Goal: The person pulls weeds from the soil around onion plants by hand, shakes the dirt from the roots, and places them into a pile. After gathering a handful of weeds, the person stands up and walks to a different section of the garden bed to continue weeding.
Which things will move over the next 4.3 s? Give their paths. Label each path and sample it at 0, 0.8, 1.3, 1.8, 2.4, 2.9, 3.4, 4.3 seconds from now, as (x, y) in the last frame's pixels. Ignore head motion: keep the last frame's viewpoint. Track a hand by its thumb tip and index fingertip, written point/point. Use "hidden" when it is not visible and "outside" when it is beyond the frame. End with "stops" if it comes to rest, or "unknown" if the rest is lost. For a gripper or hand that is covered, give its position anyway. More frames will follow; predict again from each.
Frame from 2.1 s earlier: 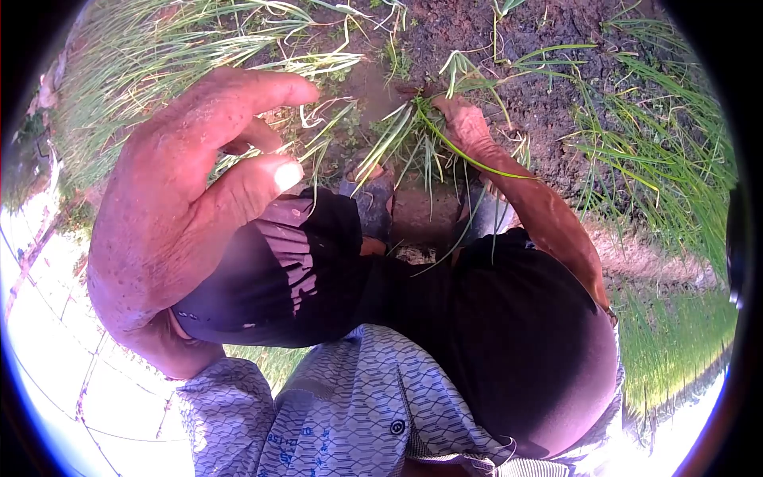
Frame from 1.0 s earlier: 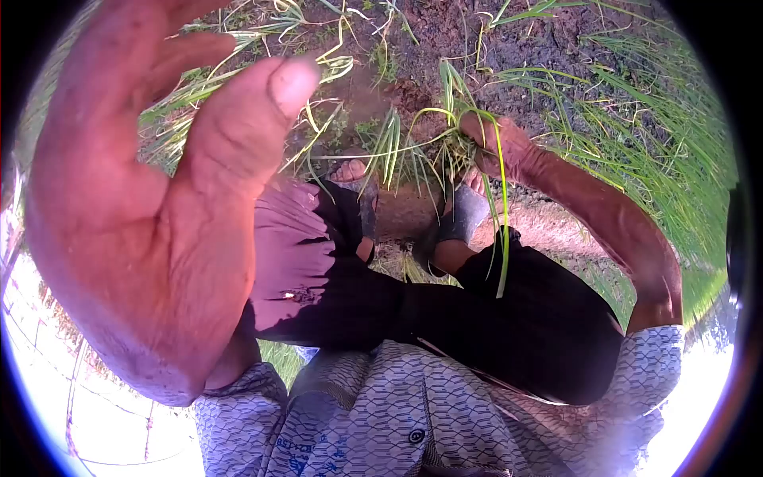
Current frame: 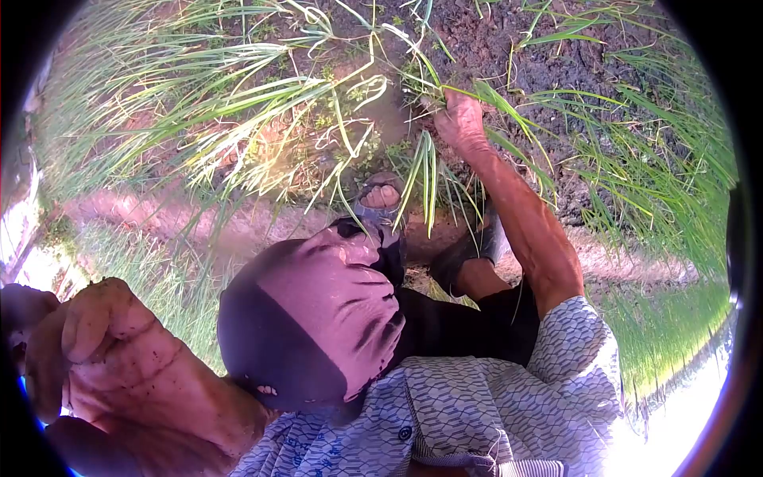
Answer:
handful of green weeds: (434, 99) (415, 75) (401, 78) (463, 74) (403, 86) (407, 70) (426, 43) (429, 78)
right hand: (426, 103)/(432, 92) (425, 81)/(429, 72) (411, 87)/(406, 71) (454, 77)/(461, 72) (420, 89)/(418, 81) (417, 79)/(420, 65) (436, 56)/(432, 38) (437, 81)/(432, 59)

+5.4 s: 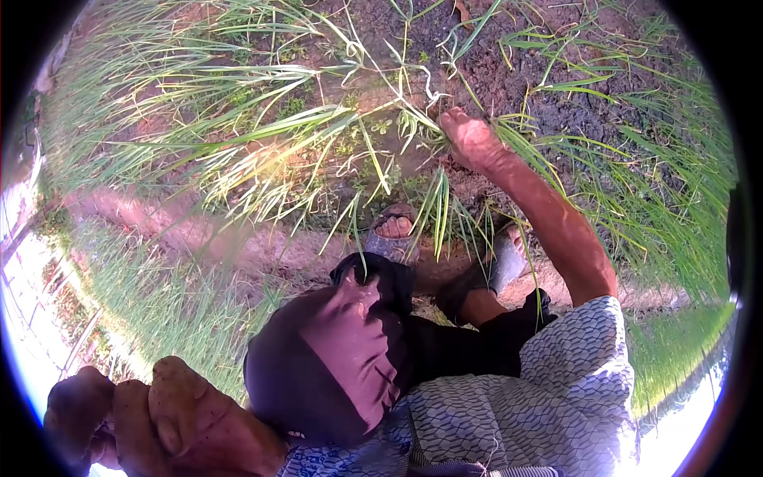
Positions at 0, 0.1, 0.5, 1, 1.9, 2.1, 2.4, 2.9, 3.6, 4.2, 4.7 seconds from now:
handful of green weeds: (441, 129) (434, 146) (421, 108) (395, 79) (448, 79) (420, 78) (408, 63) (456, 36) (429, 44) (412, 45) (402, 54)
right hand: (452, 133)/(438, 111) (450, 147)/(431, 125) (431, 114)/(423, 98) (403, 85)/(395, 77) (444, 86)/(447, 71) (427, 83)/(426, 63) (424, 58)/(422, 51) (453, 44)/(458, 41) (438, 46)/(438, 44) (421, 49)/(408, 38) (413, 63)/(401, 55)

